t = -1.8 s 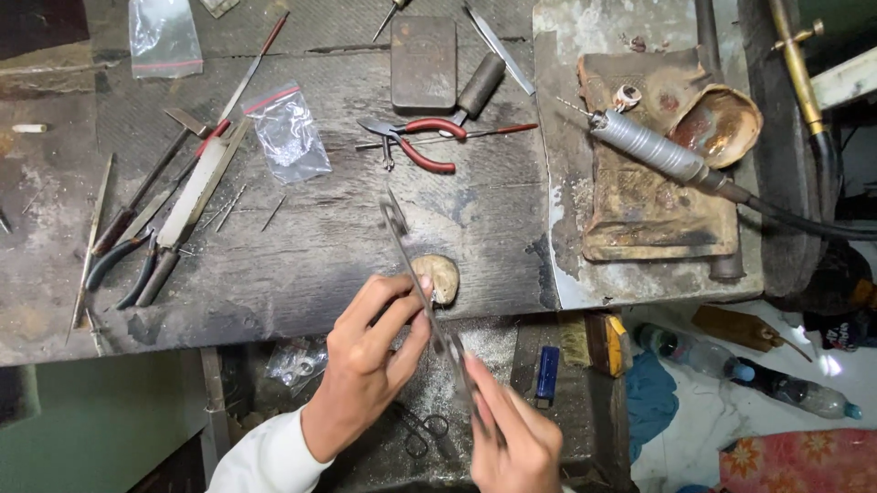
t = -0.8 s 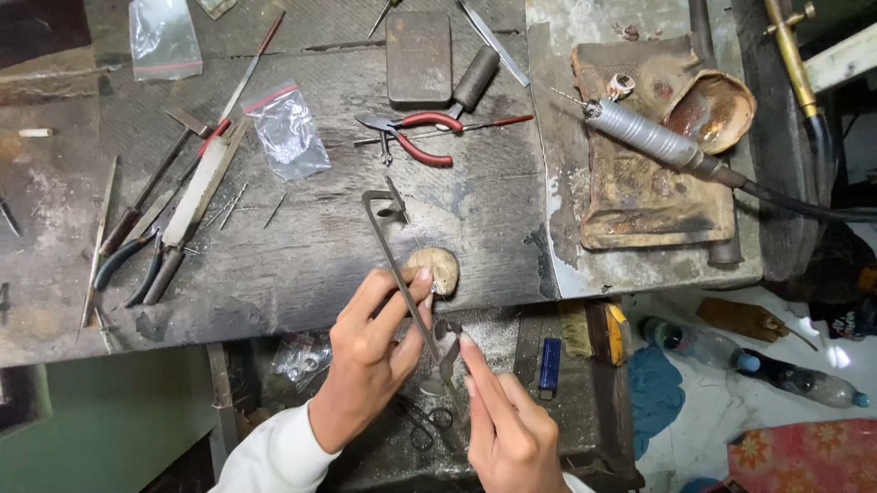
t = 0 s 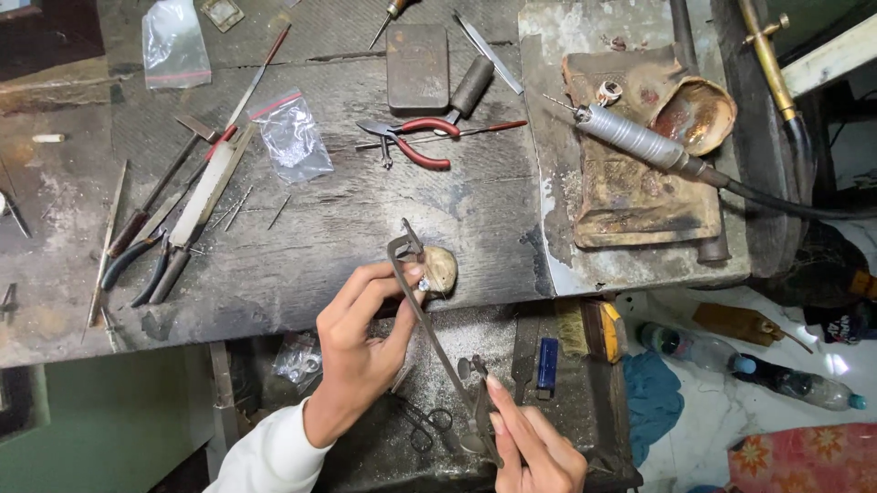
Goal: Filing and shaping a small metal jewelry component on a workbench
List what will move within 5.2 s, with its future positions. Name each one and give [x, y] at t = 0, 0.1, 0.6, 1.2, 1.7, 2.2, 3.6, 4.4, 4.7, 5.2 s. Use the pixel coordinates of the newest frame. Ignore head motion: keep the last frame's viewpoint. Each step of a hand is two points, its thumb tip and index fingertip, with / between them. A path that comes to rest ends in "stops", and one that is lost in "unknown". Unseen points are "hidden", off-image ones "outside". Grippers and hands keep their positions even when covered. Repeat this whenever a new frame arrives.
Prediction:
jeweler's saw: [444, 362] [440, 357] [417, 328] [432, 335] [444, 348] [512, 333] [12, 184] [74, 164] stops
small silver jewelry piece: [423, 285] [424, 286] [432, 287] [431, 286] [432, 286] [419, 324] hidden hidden [401, 400] [398, 384]
small red-handled metal file: [169, 205] [169, 205] [169, 205] [169, 205] [169, 205] [169, 205] [169, 205] hidden hidden [403, 338]
left hand: [418, 291]/[418, 283] [418, 294]/[420, 282] [427, 298]/[427, 281] [428, 297]/[428, 277] [426, 295]/[428, 278] [407, 332]/[428, 307] [405, 478]/[415, 449] [401, 404]/[408, 389] [404, 408]/[405, 397] [406, 391]/[402, 380]
right hand: [500, 414]/[492, 380] [498, 407]/[494, 376] [470, 373]/[468, 341] [482, 389]/[477, 356] [490, 400]/[483, 368] [570, 391]/[588, 368] [57, 293]/[51, 243] [193, 176]/[188, 180] [171, 168]/[185, 180] [454, 359]/[427, 332]

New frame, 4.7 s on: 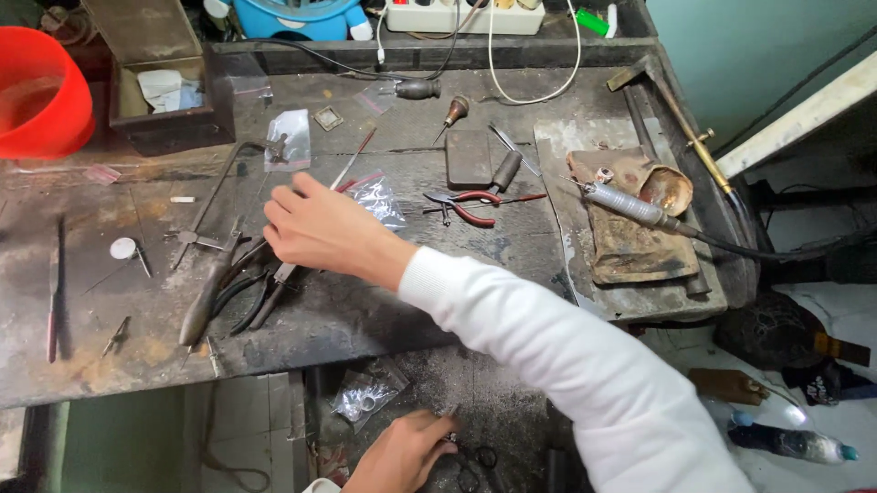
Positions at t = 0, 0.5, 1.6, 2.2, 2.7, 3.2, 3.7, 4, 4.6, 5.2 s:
small silver jewelry piece: [451, 438] [459, 410] [514, 320] stops
small red-handled metal file: hidden [494, 339] [543, 338] stops
left hand: [454, 445]/[454, 434] [467, 416]/[462, 406] [506, 331]/[514, 314] [515, 325]/[508, 319] [518, 326]/[508, 323] stops
right hand: [287, 224]/[296, 233] [531, 356]/[509, 335] [553, 363]/[555, 345] stops

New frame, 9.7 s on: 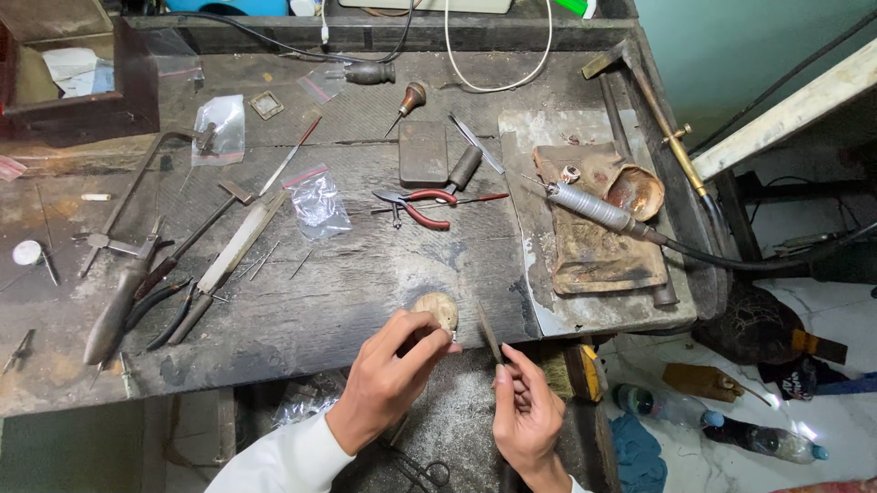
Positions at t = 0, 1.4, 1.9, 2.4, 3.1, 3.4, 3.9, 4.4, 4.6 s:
small red-handled metal file: [492, 340] [488, 341] [486, 344] [486, 346] [470, 365] [481, 352] stops
left hand: [454, 347]/[445, 336] [454, 346]/[446, 335] [455, 347]/[445, 336] [452, 345]/[443, 335] [446, 348]/[447, 338] stops
right hand: [500, 374]/[505, 351] [498, 372]/[501, 351] [496, 377]/[501, 354] [494, 377]/[500, 354] [482, 391]/[490, 369] [493, 387]/[500, 363] stops

